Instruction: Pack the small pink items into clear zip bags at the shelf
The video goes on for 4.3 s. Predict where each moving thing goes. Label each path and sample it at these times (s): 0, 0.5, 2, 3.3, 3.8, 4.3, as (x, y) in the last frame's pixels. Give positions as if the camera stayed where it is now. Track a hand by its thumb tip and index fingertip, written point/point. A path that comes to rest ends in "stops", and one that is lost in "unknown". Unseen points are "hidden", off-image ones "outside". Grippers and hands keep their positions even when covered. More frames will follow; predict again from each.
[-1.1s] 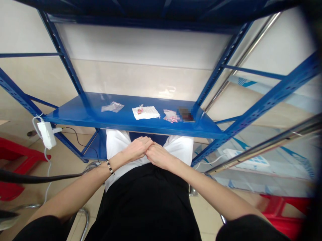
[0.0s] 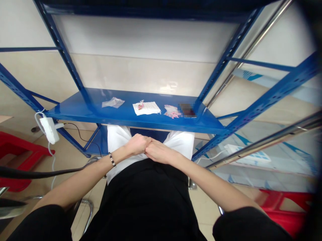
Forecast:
left hand: (149, 147)/(148, 144) (149, 141)/(149, 140) (141, 117)/(135, 121) (144, 121)/(138, 125) stops

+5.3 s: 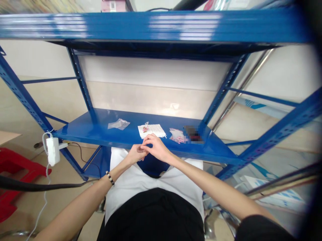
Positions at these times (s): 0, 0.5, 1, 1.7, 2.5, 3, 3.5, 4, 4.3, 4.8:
clear zip bag with pink items: (141, 153) (142, 151) (140, 152) (141, 151) (141, 154) (141, 153) (141, 153) (145, 162) stops
left hand: (150, 151)/(145, 154) (152, 150)/(145, 154) (151, 150)/(144, 154) (151, 149)/(144, 153) (151, 152)/(145, 156) (151, 151)/(144, 155) (151, 151)/(145, 155) (155, 156)/(148, 160) (153, 157)/(147, 158) (152, 153)/(146, 156)
right hand: (141, 146)/(142, 148) (152, 128)/(150, 129) (149, 127)/(147, 126) (150, 127)/(150, 127) (144, 145)/(143, 146) (147, 128)/(147, 128) (149, 129)/(150, 129) (145, 149)/(145, 151) (145, 145)/(144, 147) (148, 128)/(147, 128)

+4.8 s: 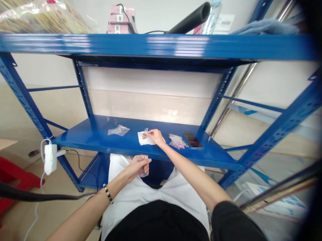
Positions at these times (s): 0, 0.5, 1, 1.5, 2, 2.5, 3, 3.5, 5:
clear zip bag with pink items: (143, 167) (142, 167) (143, 167) (142, 166) (145, 169) (149, 179) (151, 178) (160, 172) (157, 174)
left hand: (152, 159)/(146, 163) (152, 160)/(146, 165) (152, 161)/(147, 166) (151, 157)/(145, 163) (156, 165)/(150, 171) (161, 176)/(156, 181) (161, 173)/(160, 176) (164, 178)/(168, 176) (156, 165)/(156, 167)
right hand: (148, 134)/(146, 134) (143, 137)/(144, 138) (145, 136)/(145, 136) (145, 134)/(145, 135) (149, 157)/(148, 155) (153, 165)/(153, 166) (156, 164)/(155, 167) (164, 158)/(164, 157) (161, 166)/(160, 169)

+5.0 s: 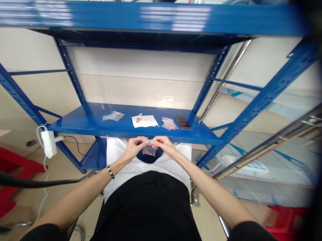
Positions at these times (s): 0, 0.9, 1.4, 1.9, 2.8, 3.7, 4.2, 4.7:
clear zip bag with pink items: (149, 149) (151, 148) (148, 151) (149, 151) (181, 115) (171, 118) (167, 120) (167, 120)
left hand: (148, 141)/(149, 143) (149, 141)/(149, 142) (148, 142)/(149, 144) (148, 142)/(148, 146) (150, 143)/(153, 141) (146, 147)/(139, 145) (139, 145)/(136, 143) (138, 143)/(133, 140)
right hand: (152, 141)/(152, 145) (152, 142)/(154, 146) (151, 143)/(150, 145) (150, 143)/(150, 145) (181, 109)/(181, 113) (137, 106)/(135, 106) (115, 116)/(112, 117) (118, 108)/(115, 108)

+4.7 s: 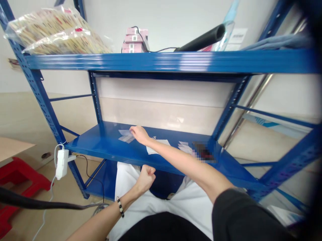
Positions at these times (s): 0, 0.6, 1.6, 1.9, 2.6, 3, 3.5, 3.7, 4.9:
empty clear zip bag: (126, 133) (168, 176) (169, 183) (170, 182) (169, 193) (170, 194) (165, 191) (168, 194) hidden
left hand: (153, 178)/(147, 174) (166, 188)/(168, 190) (167, 187)/(166, 189) (166, 188)/(166, 189) (168, 190)/(164, 191) (166, 190)/(164, 192) (170, 198)/(169, 189) (170, 200)/(174, 180) (161, 189)/(167, 182)
right hand: (133, 133)/(130, 133) (169, 184)/(168, 181) (168, 187)/(166, 185) (168, 187)/(165, 185) (168, 186)/(166, 190) (169, 186)/(167, 189) (166, 190)/(164, 189) (166, 191)/(167, 196) (170, 198)/(158, 192)

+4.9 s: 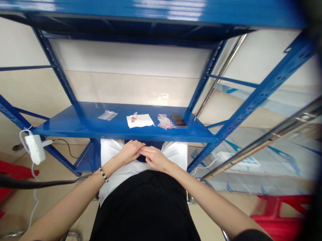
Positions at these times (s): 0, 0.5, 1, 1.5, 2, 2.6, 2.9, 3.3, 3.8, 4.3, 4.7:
left hand: (141, 152)/(146, 146) (139, 150)/(143, 144) (143, 155)/(145, 154) (145, 159)/(149, 156) (143, 160)/(147, 159) (144, 163)/(143, 160) (144, 162)/(144, 160) (143, 161)/(143, 159) (142, 159)/(142, 159) (135, 137)/(131, 142) (130, 130)/(132, 131)
right hand: (148, 156)/(137, 154) (146, 156)/(136, 150) (144, 161)/(138, 159) (142, 163)/(138, 160) (142, 166)/(140, 167) (143, 169)/(144, 171) (143, 169)/(143, 169) (142, 168)/(141, 169) (144, 166)/(141, 167) (147, 147)/(137, 143) (141, 124)/(137, 120)

